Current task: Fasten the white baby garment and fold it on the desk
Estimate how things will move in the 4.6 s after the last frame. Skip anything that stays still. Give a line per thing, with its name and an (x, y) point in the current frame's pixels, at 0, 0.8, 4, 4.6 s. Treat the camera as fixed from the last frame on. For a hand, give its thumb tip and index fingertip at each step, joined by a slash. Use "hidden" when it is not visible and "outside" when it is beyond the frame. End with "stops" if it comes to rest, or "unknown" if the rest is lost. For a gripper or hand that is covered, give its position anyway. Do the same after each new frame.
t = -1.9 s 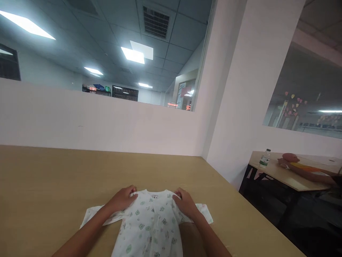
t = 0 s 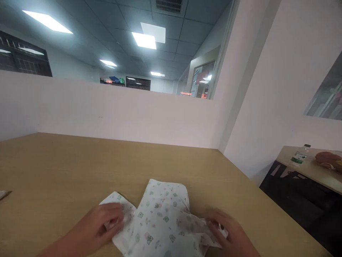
white patterned baby garment: (160, 220) (164, 213) (162, 213) (170, 209)
left hand: (123, 215)/(122, 220) (114, 200)/(112, 187) (129, 185)/(128, 182) (159, 237)/(172, 218)
right hand: (209, 225)/(207, 227) (216, 194)/(216, 197) (218, 200)/(218, 193) (219, 204)/(218, 204)

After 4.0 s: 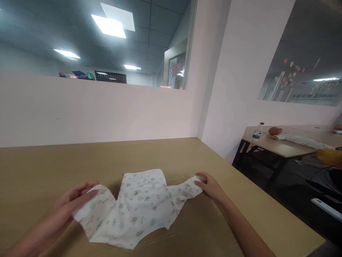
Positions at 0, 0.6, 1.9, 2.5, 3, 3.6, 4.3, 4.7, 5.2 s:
white patterned baby garment: (141, 207) (150, 201) (145, 202) (144, 207) (147, 204) (147, 203) (143, 199) (141, 214) (146, 215)
left hand: (98, 188)/(99, 185) (139, 231)/(151, 209) (139, 221)/(144, 197) (131, 214)/(132, 187) (134, 176)/(133, 165) (135, 168)/(135, 172) (123, 173)/(124, 175) (117, 232)/(117, 233) (140, 215)/(142, 194)
right hand: (195, 181)/(196, 175) (196, 183)/(196, 184) (154, 202)/(151, 188) (155, 202)/(154, 185) (156, 171)/(162, 174) (159, 165)/(168, 170) (162, 168)/(165, 168) (168, 220)/(170, 217) (151, 201)/(149, 188)

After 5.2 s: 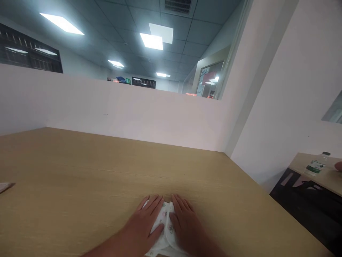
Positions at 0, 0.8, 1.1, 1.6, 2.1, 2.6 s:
white patterned baby garment: (166, 227) (165, 231) (166, 232) (166, 232) (165, 234) (167, 236)
left hand: (162, 226)/(165, 202) (150, 213)/(156, 203) (149, 207)/(153, 203) (146, 251)/(148, 242) (165, 234)/(166, 208) (158, 223)/(157, 199)
right hand: (172, 213)/(171, 197) (184, 218)/(180, 206) (189, 211)/(186, 208) outside (171, 230)/(171, 207) (183, 227)/(183, 203)

